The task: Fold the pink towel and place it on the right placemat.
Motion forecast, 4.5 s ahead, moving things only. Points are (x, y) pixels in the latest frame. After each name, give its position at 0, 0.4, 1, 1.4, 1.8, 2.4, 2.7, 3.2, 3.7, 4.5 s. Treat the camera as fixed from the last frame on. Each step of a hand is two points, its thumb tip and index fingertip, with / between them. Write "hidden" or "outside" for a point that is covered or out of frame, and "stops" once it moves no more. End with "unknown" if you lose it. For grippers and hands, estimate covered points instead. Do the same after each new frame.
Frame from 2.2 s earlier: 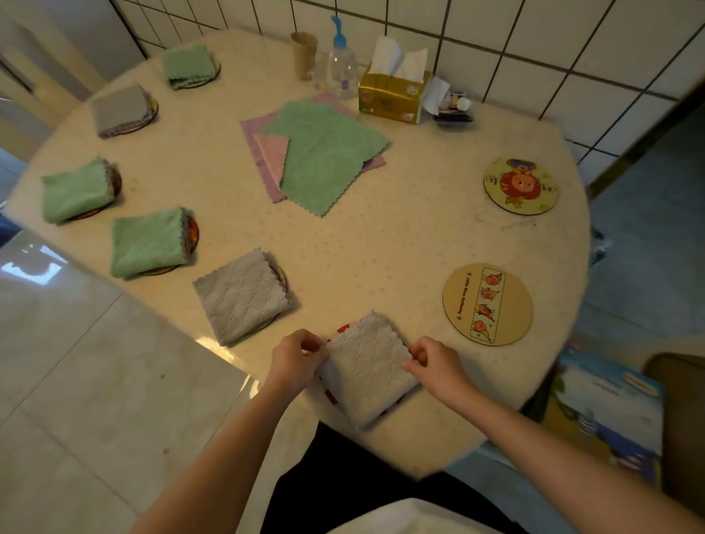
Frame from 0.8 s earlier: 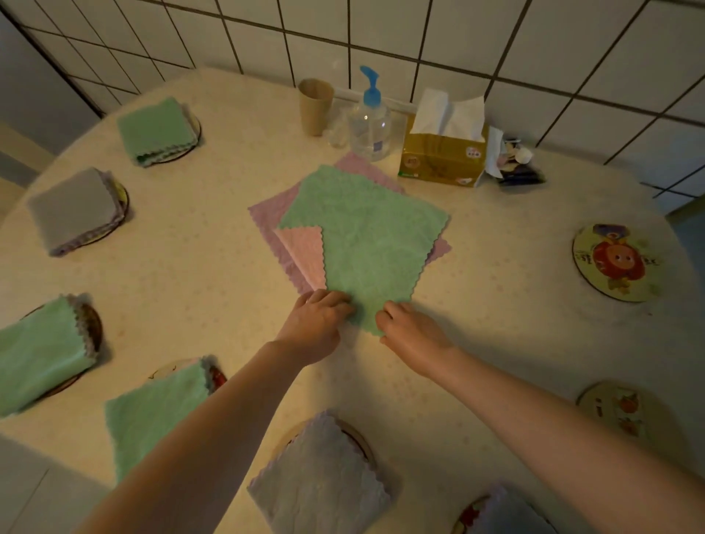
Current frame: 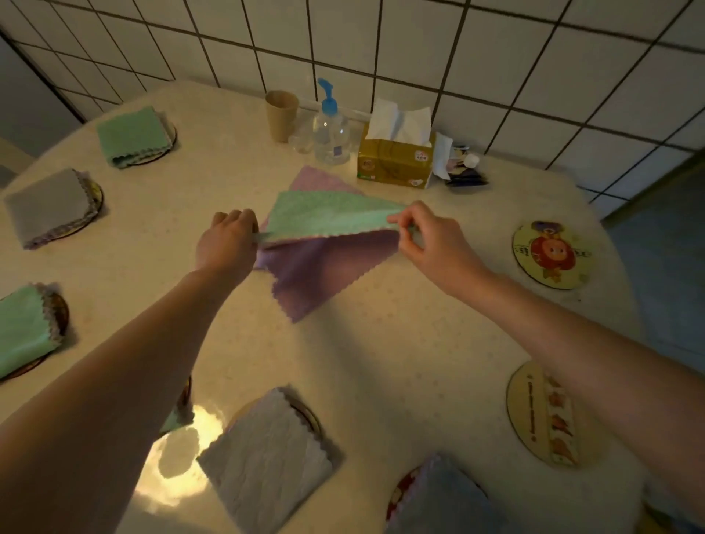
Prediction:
pink and green towel: (331, 215) (440, 263) (472, 390) (464, 363) (451, 351) (448, 346) (452, 346) (457, 347) (457, 348) (450, 383)
left hand: (248, 239)/(249, 230) (351, 288)/(358, 276) (391, 455)/(401, 443) (383, 360)/(376, 376) (382, 324)/(383, 332) (381, 314)/(374, 322) (376, 320)/(369, 319) (447, 419)/(446, 376) (405, 419)/(396, 376) (488, 463)/(485, 417)
right hand: (399, 230)/(403, 229) (577, 298)/(577, 292) (580, 480)/(559, 453) (564, 359)/(567, 375) (537, 324)/(533, 323) (529, 313)/(528, 314) (532, 309)/(537, 312) (557, 431)/(510, 384) (560, 404)/(516, 367) (495, 461)/(486, 452)

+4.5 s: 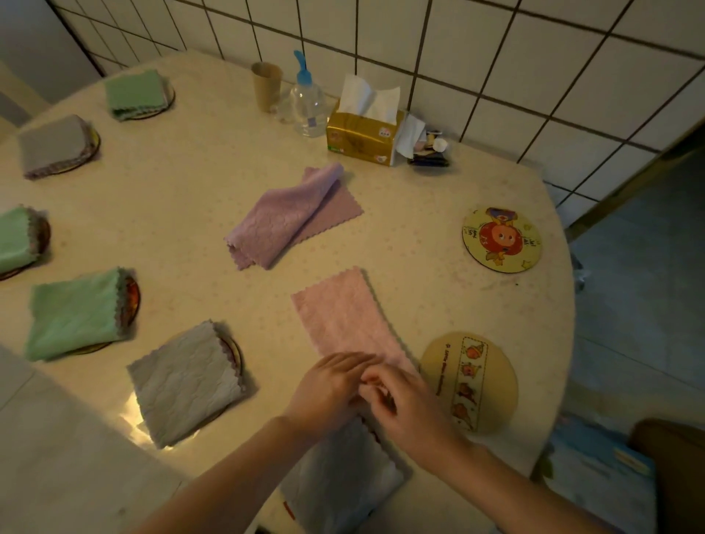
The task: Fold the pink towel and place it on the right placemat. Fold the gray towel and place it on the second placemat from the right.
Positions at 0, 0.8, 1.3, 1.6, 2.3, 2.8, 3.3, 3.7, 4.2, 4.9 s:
pink and green towel: (352, 327) (333, 344) (330, 326) (334, 321) (335, 321) (333, 324) (393, 325) (475, 382) (470, 390) (464, 379)
left hand: (373, 403)/(383, 365) (306, 357)/(295, 377) (297, 317)/(297, 337) (295, 304)/(293, 323) (318, 339)/(309, 300) (297, 289)/(301, 279) (351, 328)/(346, 323) (430, 402)/(427, 388) (379, 383)/(379, 368) (226, 261)/(237, 249)
right hand: (362, 388)/(359, 381) (360, 388)/(350, 354) (356, 320)/(366, 328) (359, 302)/(363, 312) (360, 342)/(368, 310) (353, 331)/(368, 336) (420, 309)/(426, 309) (508, 357)/(509, 351) (491, 359)/(489, 337) (306, 284)/(305, 276)

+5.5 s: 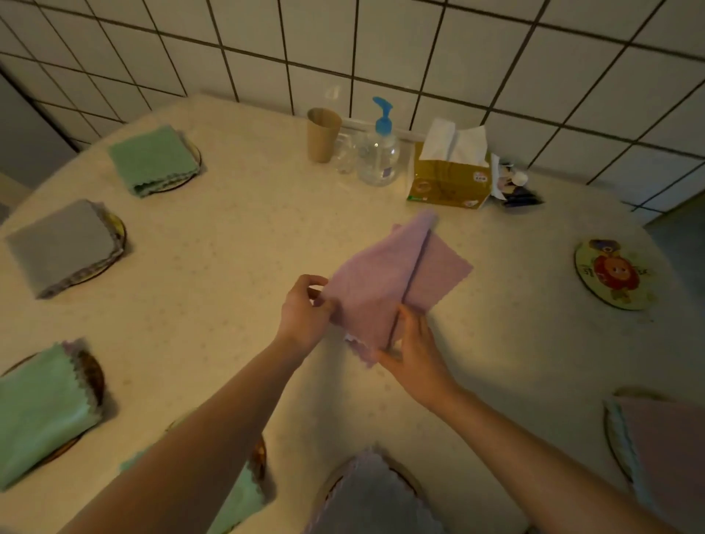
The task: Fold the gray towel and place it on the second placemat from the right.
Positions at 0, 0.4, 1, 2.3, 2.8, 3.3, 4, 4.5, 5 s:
gray and purple towel: (388, 284) (347, 290) (397, 311) (448, 383) (445, 388) (434, 360) (388, 318) (388, 319) (400, 337)
left hand: (332, 299)/(328, 284) (228, 333)/(245, 326) (310, 359)/(313, 350) (389, 331)/(387, 340) (392, 332)/(379, 316) (377, 310)/(367, 308) (372, 387)/(378, 351) (337, 357)/(328, 318) (390, 429)/(394, 381)
right hand: (364, 346)/(392, 303) (380, 382)/(379, 358) (486, 359)/(477, 351) (543, 403)/(539, 413) (545, 395)/(547, 403) (520, 362)/(529, 364) (434, 413)/(413, 375) (443, 401)/(426, 378) (435, 429)/(419, 392)

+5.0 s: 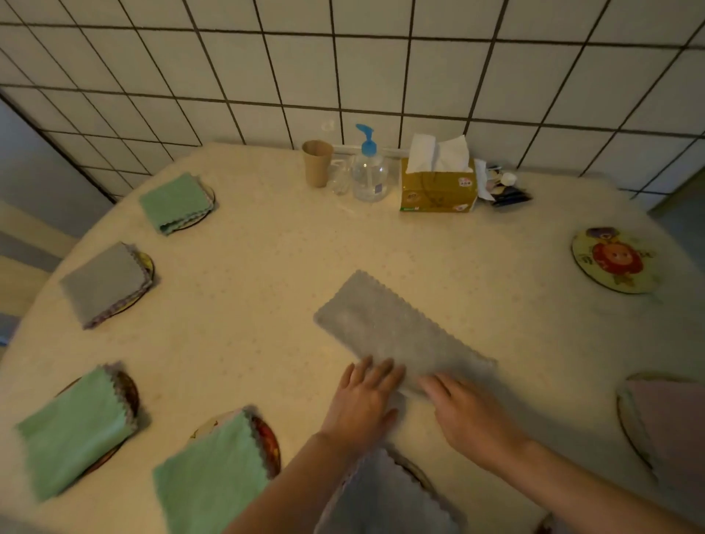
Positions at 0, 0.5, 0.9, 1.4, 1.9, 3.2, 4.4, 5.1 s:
gray and purple towel: (402, 339) (388, 396) (381, 362) (378, 360) (372, 356) (427, 379) (658, 273) (604, 256)
left hand: (395, 426)/(398, 380) (364, 449)/(373, 421) (356, 377)/(341, 407) (346, 341)/(341, 353) (331, 332)/(326, 327) (411, 351)/(398, 359) (670, 294)/(658, 302) (608, 331)/(601, 327)
right hand: (437, 422)/(417, 386) (473, 445)/(408, 412) (415, 401)/(406, 376) (401, 334)/(403, 330) (404, 326)/(407, 327) (461, 374)/(469, 366) (690, 235)/(681, 225) (643, 223)/(639, 216)

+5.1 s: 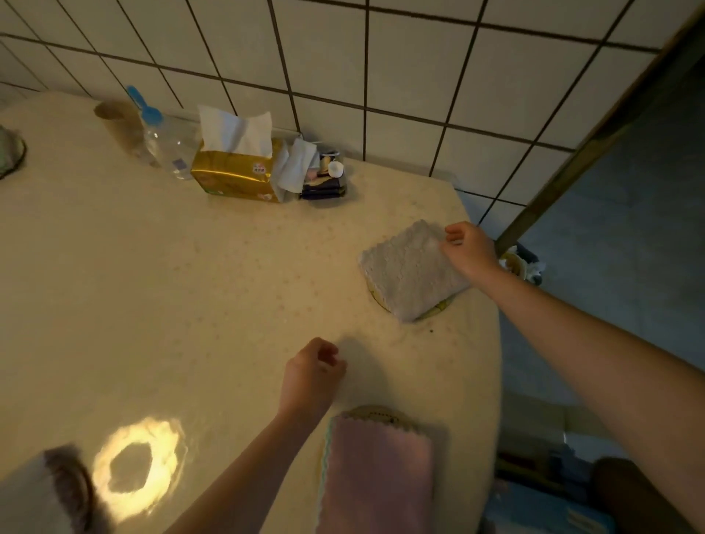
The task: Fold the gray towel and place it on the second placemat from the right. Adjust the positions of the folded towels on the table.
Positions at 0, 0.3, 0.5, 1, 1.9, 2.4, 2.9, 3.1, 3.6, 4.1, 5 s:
gray and purple towel: (415, 270) (413, 268) (413, 267) (410, 267) (417, 261) (419, 259) (438, 250) stops
folded gray towel: (42, 495) (42, 495) (42, 495) (42, 495) (42, 495) (42, 495) (42, 495) (40, 518) outside outside outside
left hand: (340, 360)/(338, 354) (336, 446)/(322, 444) (340, 459)/(327, 463) (341, 470)/(328, 449) (340, 464)/(330, 456) (295, 471)/(286, 452) outside outside outside outside outside
right hand: (441, 240)/(447, 230) (431, 253)/(438, 263) (420, 256)/(434, 261) (416, 260)/(419, 251) (431, 263)/(445, 250) (446, 318)/(456, 293) outside outside outside outside outside

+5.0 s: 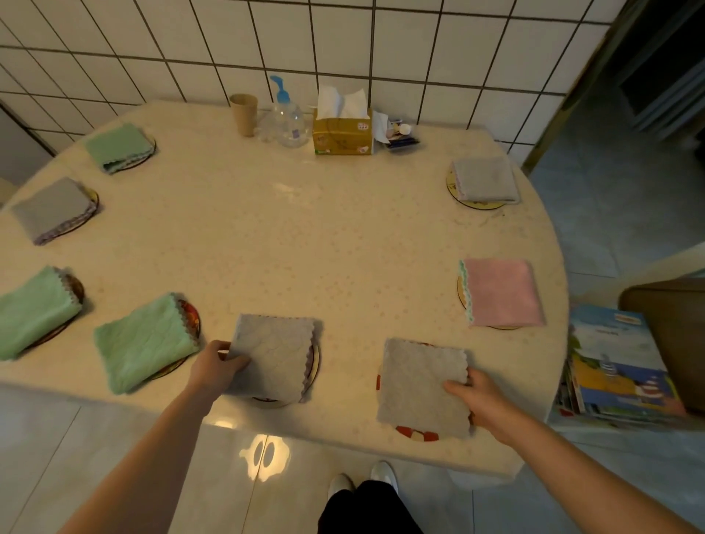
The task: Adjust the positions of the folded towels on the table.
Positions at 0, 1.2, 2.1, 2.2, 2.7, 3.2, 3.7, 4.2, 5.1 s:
folded gray towel: (424, 388) (344, 362) (344, 362) (344, 362) (344, 362) (344, 362) hidden hidden hidden
folded gray towel: (271, 357) (197, 333) (197, 333) (197, 333) (197, 333) (197, 333) hidden hidden hidden
folded green towel: (145, 342) (170, 346) (144, 337) (152, 337) (167, 341) (165, 343) (165, 343) hidden hidden
folded green towel: (36, 312) (37, 313) (40, 304) (49, 305) (59, 315) (62, 320) (93, 332) (93, 332) hidden
left hand: (248, 356)/(234, 348) (3, 332)/outside outside/(6, 291) (4, 305)/(16, 296) (12, 309)/(11, 299) outside outside (64, 162)/(67, 160) (89, 146)/(99, 142)
right hand: (442, 382)/(443, 372) (165, 320)/(182, 317) (132, 326)/(138, 319) (145, 330)/(154, 321) (174, 335)/(176, 320) (190, 304)/(206, 288) (73, 223)/(86, 220) (73, 188)/(85, 188) (57, 191)/(71, 193)

